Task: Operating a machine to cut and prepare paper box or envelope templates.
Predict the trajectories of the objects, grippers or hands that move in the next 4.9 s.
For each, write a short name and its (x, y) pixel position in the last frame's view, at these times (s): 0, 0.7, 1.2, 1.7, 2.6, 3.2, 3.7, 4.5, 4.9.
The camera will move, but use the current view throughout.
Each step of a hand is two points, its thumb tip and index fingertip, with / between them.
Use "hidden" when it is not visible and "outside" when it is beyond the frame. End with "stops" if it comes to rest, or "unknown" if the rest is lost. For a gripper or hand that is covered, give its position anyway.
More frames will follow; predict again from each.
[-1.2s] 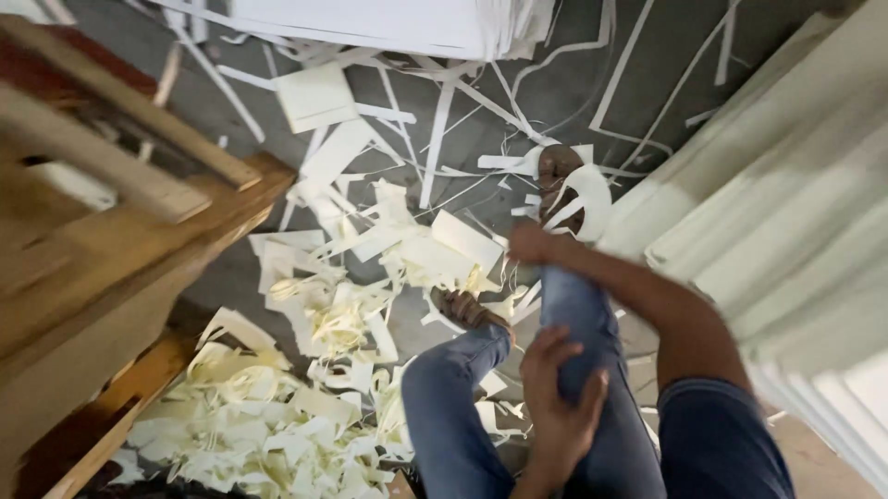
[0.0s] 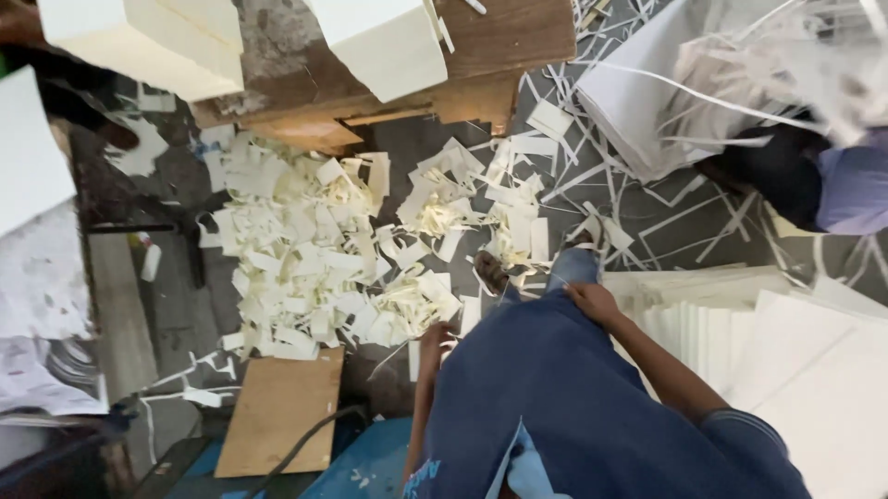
left hand: (433, 321)/(443, 321) (388, 185)/(400, 183) (370, 113)/(382, 111) (358, 70)/(373, 66) (353, 113)/(363, 112) (373, 120)/(368, 106) (362, 146)/(364, 137) (297, 145)/(309, 140) (292, 125)/(309, 120)
right hand: (568, 287)/(573, 299) (504, 132)/(500, 120) (449, 87)/(441, 61) (451, 84)/(443, 59) (432, 121)/(428, 113) (435, 149)/(432, 141) (445, 149)/(441, 142) (451, 152)/(453, 163) (454, 124)/(452, 130)

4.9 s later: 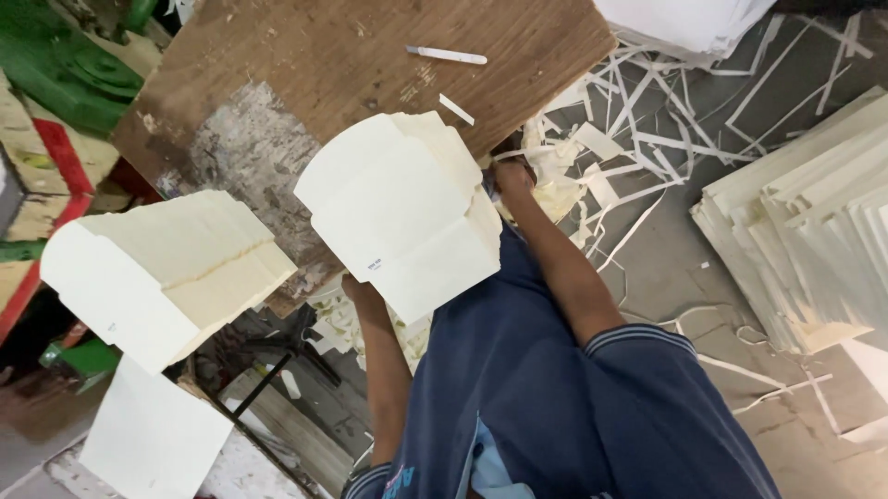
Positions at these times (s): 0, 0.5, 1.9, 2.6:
short white paper strip: (457, 108) (457, 108) (460, 119) (564, 115)
left hand: (347, 269)/(358, 254) (293, 262)/(315, 261) (243, 265)/(264, 267) (287, 373)/(306, 374)
right hand: (487, 165)/(490, 174) (493, 148)/(495, 159) (474, 128)/(479, 134) (576, 123)/(590, 115)

